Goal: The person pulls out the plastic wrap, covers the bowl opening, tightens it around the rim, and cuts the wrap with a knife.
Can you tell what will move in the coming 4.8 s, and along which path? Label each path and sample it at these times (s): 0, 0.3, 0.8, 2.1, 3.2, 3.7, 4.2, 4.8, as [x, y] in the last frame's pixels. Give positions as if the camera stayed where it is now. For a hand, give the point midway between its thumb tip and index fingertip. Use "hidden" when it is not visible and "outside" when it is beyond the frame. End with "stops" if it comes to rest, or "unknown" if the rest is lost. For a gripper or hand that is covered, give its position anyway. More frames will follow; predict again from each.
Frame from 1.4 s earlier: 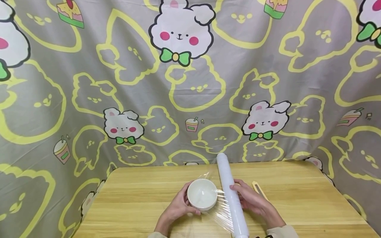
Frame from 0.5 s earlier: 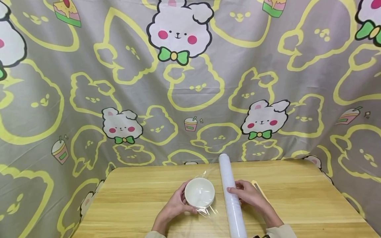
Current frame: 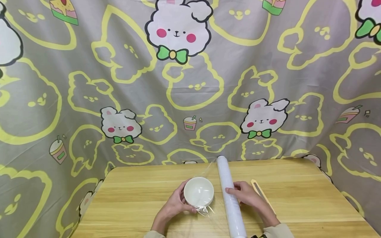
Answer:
yellow utility knife: [261, 193] [261, 193] [261, 193] [260, 196] [253, 177] stops
right hand: [229, 190] [228, 191] [229, 188] [257, 190] [251, 177] stops

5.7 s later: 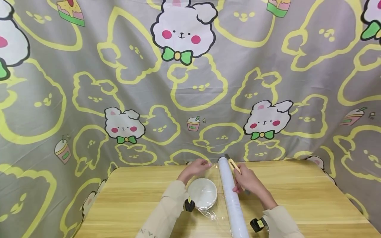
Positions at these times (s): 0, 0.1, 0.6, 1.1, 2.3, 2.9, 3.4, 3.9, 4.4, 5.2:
yellow utility knife: [237, 170] [234, 168] [229, 167] [225, 165] [222, 164] [222, 164] [222, 165] [224, 167] [226, 173] [231, 184]
right hand: [235, 170] [232, 169] [227, 168] [224, 168] [224, 167] [224, 169] [225, 171] [226, 173] [228, 177] [232, 186]

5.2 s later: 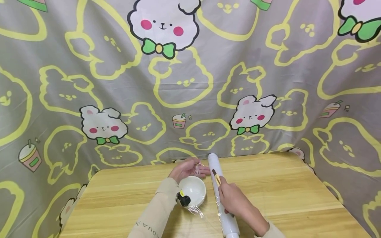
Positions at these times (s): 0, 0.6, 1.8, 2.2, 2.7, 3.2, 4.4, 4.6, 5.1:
yellow utility knife: [218, 180] [221, 190] [229, 214] [234, 196] [220, 167] [216, 167] [218, 174] stops
right hand: [220, 182] [222, 192] [231, 219] [232, 198] [220, 168] [217, 167] [220, 176] stops

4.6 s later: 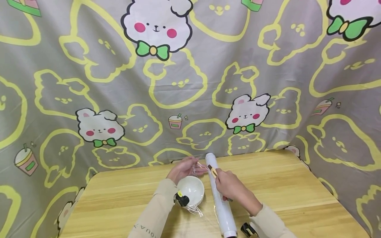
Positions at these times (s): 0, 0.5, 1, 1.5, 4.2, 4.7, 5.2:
yellow utility knife: [214, 173] [215, 175] [217, 183] [219, 191] hidden [238, 194] [237, 170]
left hand: [200, 162] [200, 161] [199, 161] [200, 162] [194, 162] [192, 172] [190, 188]
right hand: [216, 174] [216, 177] [219, 185] [221, 194] unknown

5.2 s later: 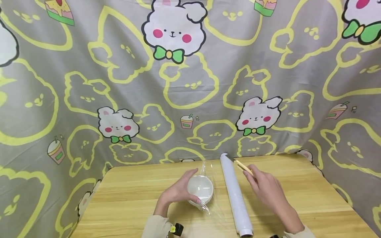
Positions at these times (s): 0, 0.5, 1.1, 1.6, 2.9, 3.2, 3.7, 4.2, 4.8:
yellow utility knife: [246, 169] [257, 170] [263, 178] [266, 185] [266, 192] stops
left hand: [200, 186] [193, 192] [193, 192] stops
right hand: [248, 175] [256, 171] [262, 178] [263, 181] [264, 180] [231, 187] [216, 198] [217, 202] [215, 209]

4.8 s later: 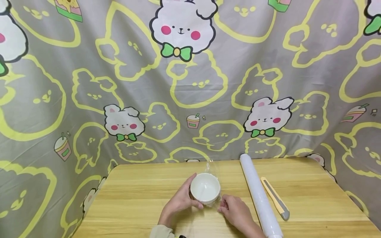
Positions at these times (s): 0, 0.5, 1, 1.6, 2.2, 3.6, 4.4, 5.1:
right hand: [221, 212] [219, 212] [226, 206] [215, 209] [224, 178] [223, 176] [222, 178] [228, 173]

